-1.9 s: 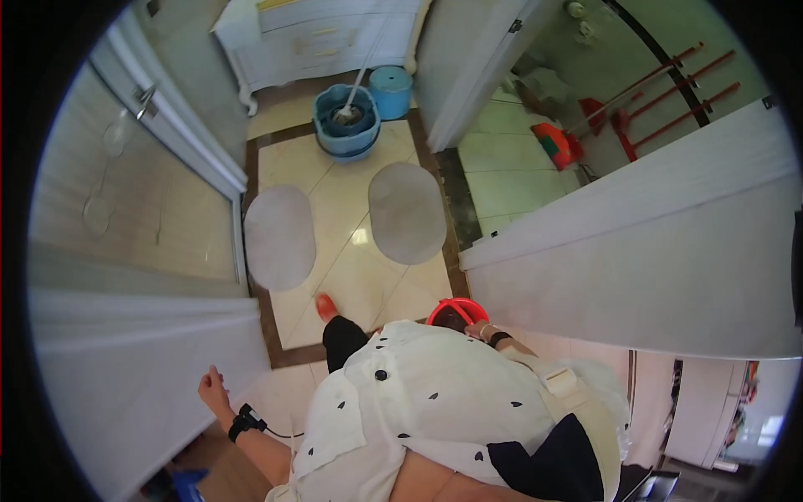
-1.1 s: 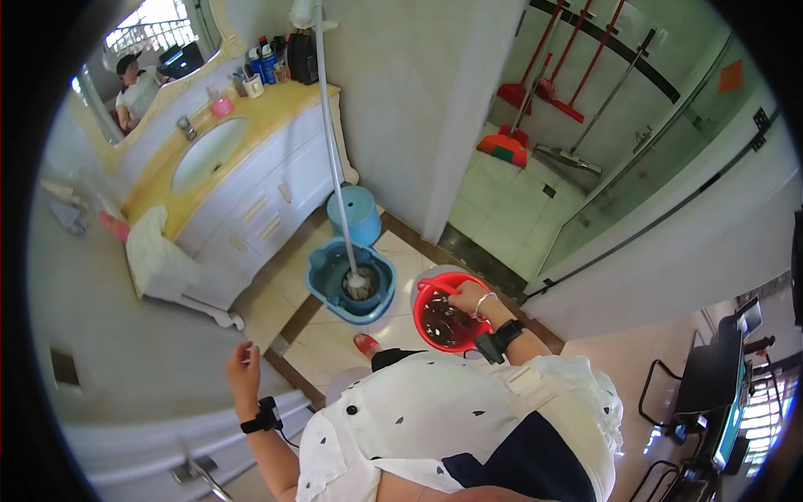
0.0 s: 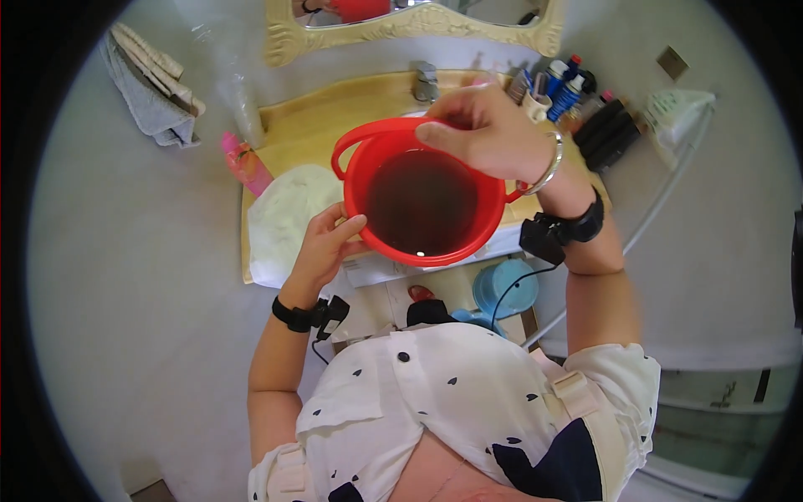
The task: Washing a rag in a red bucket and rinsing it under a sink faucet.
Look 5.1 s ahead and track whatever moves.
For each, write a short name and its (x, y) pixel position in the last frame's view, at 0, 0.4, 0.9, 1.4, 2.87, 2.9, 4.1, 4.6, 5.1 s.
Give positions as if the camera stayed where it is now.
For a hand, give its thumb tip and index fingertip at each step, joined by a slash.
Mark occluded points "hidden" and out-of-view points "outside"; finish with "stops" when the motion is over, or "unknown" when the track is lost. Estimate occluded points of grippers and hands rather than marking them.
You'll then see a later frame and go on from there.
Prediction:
red plastic bucket: (424, 195) (452, 117) (418, 144) (485, 91) (553, 79) (554, 80) (540, 66) (530, 62) (515, 56)
gray-green patterned rag: hidden hidden hidden (486, 91) hidden hidden hidden hidden (541, 90)
chrome faucet lever: (425, 74) (425, 74) (425, 74) (425, 74) (425, 74) (425, 74) (455, 61) stops
left hand: (361, 214)/(368, 209) (339, 137)/(392, 144) (358, 167)/(368, 173) (443, 77)/(444, 78) (548, 57)/(546, 60) (550, 59)/(547, 61) (525, 38)/(523, 37) (515, 42)/(515, 44) (502, 41)/(501, 43)
right hand: (425, 134)/(429, 133) (481, 135)/(461, 138) (434, 191)/(412, 187) (503, 85)/(488, 78) (533, 108)/(526, 106) (533, 108)/(527, 106) (536, 51)/(533, 47) (535, 40)/(535, 43) (553, 87)/(550, 84)

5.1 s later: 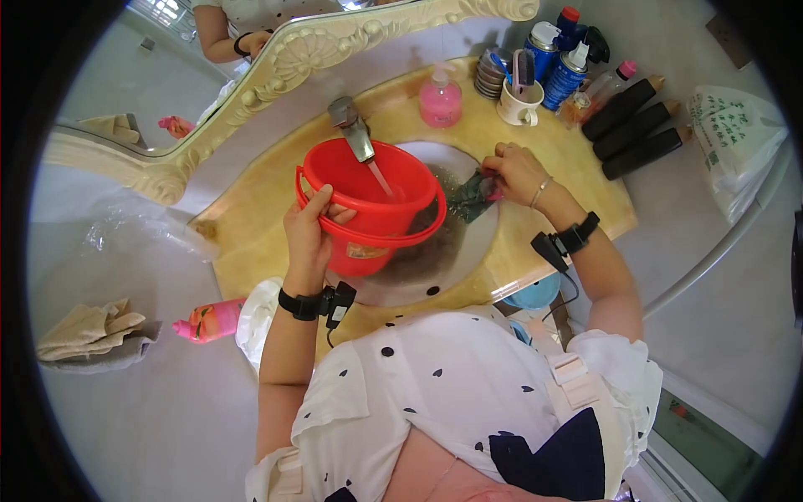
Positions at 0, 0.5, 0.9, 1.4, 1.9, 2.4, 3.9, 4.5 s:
red plastic bucket: (368, 206) (372, 202) (354, 215) (375, 210) (376, 225) (370, 219) (267, 211) (236, 241)
gray-green patterned rag: (473, 196) (512, 186) stops
left hand: (326, 187)/(328, 190) (354, 198)/(355, 199) (268, 156)/(292, 179) (377, 197)/(384, 200) (352, 170)/(358, 178) (395, 192)/(390, 189) (224, 258)/(231, 253) (187, 325)/(196, 322)
right hand: (497, 182)/(490, 175) (433, 183)/(438, 178) (405, 165)/(395, 166) (439, 176)/(432, 179) (416, 164)/(398, 156) (449, 189)/(441, 173) (391, 193)/(388, 189) (335, 193)/(328, 198)

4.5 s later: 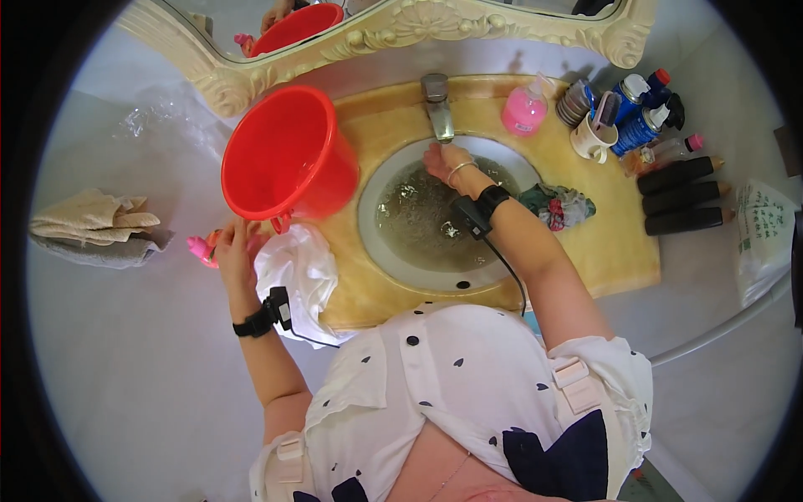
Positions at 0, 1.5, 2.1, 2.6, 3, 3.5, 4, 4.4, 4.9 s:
gray-green patterned rag: (558, 206) (558, 206) (558, 206) (558, 206) (558, 206) (558, 206) (558, 206) (504, 200) (426, 166)
left hand: (237, 216)/(249, 217) (439, 148)/(440, 139) (357, 236)/(363, 227) (340, 256)/(346, 249) (349, 239)/(356, 233) (342, 232)/(348, 227) (359, 212)/(365, 207) (435, 163)/(439, 165) (420, 146)/(431, 147)
right hand: (438, 144)/(429, 146) (452, 130)/(449, 136) (429, 227)/(434, 221) (426, 227)/(430, 222) (442, 218)/(443, 216) (422, 190)/(427, 191) (429, 191)/(426, 188) (515, 209)/(505, 191) (425, 167)/(416, 158)

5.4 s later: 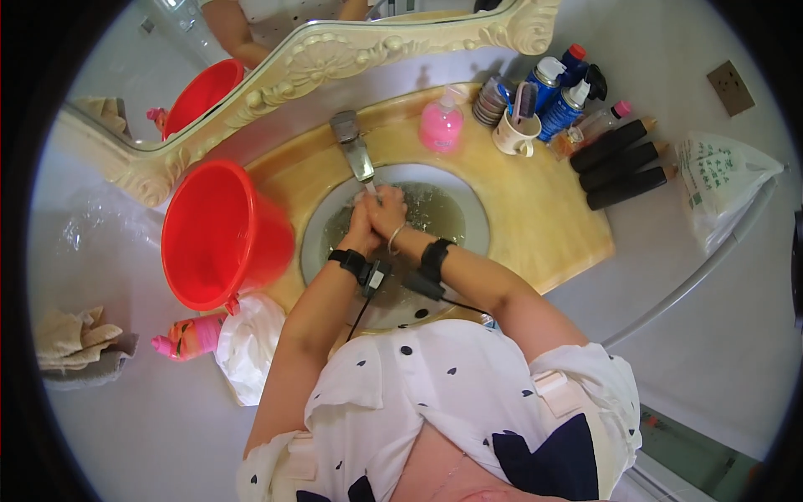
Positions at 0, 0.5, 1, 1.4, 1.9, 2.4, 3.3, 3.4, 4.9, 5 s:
gray-green patterned rag: (375, 205) (393, 211) (391, 301) (388, 241) (404, 202) (393, 193) (401, 197) (398, 194) (331, 260) (316, 271)
left hand: (369, 189)/(388, 189) (392, 196)/(395, 197) (383, 218)/(389, 218) (373, 220)/(371, 219) (404, 188)/(398, 186) (395, 184)/(408, 190) (428, 170)/(422, 171) (424, 170)/(415, 170) (348, 225)/(337, 233) (328, 236)/(317, 245)
right hand: (371, 193)/(382, 188) (427, 207)/(419, 200) (394, 290)/(379, 289) (372, 216)/(370, 197) (434, 182)/(438, 178) (405, 181)/(415, 182) (431, 169)/(424, 178) (428, 170)/(422, 182) (354, 194)/(369, 186) (342, 242)/(351, 224)

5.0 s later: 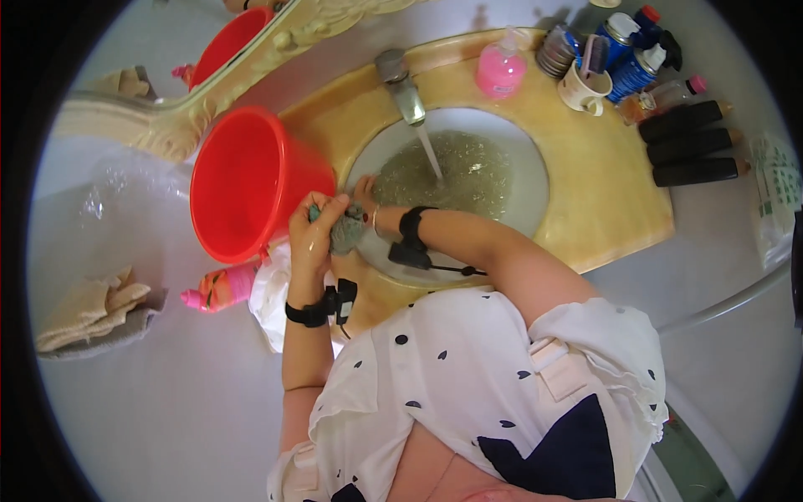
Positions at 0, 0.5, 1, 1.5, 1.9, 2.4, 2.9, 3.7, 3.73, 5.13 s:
gray-green patterned rag: (344, 228) (400, 183) (449, 142) (424, 146) (447, 141) (448, 145) (408, 149) (409, 151) (407, 151) (388, 184)
left hand: (345, 195)/(332, 207) (403, 156)/(397, 158) (436, 116)/(440, 117) (413, 119)/(432, 133) (443, 150)/(432, 131) (429, 143)/(426, 129) (397, 144)/(397, 134) (402, 135)/(411, 135) (396, 132)/(407, 135) (374, 145)/(375, 152)
right hand: (372, 195)/(383, 174) (469, 197)/(470, 192) (441, 124)/(441, 125) (422, 134)/(436, 132) (457, 122)/(462, 128) (455, 263)/(453, 250) (420, 202)/(416, 199) (427, 130)/(422, 145) (420, 127)/(416, 143) (414, 166)/(408, 156)

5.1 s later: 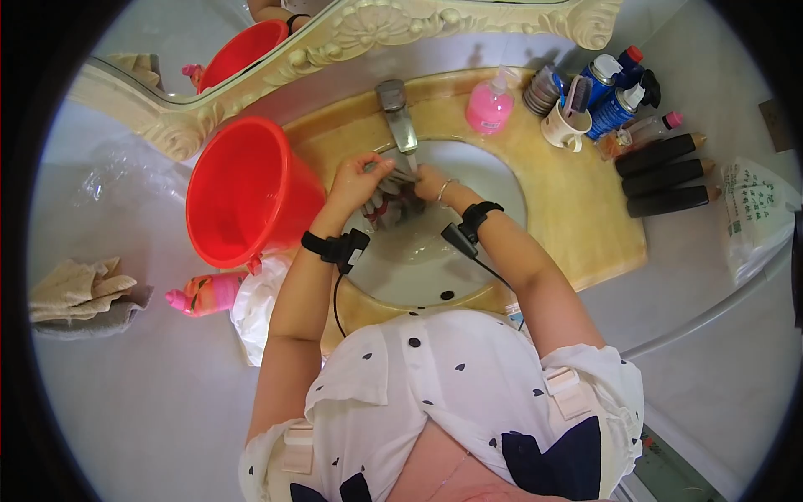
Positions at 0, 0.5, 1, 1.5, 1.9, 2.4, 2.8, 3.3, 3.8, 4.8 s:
gray-green patterned rag: (393, 200) (431, 192) (443, 180) (465, 168) (456, 167) (430, 182) (440, 174) (462, 166) hidden hidden
left hand: (390, 161)/(388, 168) (436, 191)/(428, 175) (446, 183)/(449, 162) (444, 167)/(439, 161) (438, 158)/(435, 155) (430, 150)/(436, 153) (444, 152)/(454, 157) (459, 143)/(456, 147) (474, 160)/(484, 162) (486, 180)/(479, 185)
right hand: (414, 187)/(409, 178) (433, 156)/(428, 148) (451, 176)/(446, 152) (472, 135)/(464, 127) (476, 129)/(468, 132) (436, 155)/(434, 161) (442, 157)/(437, 164) (475, 138)/(461, 145) (470, 199)/(469, 196) (460, 232)/(456, 226)

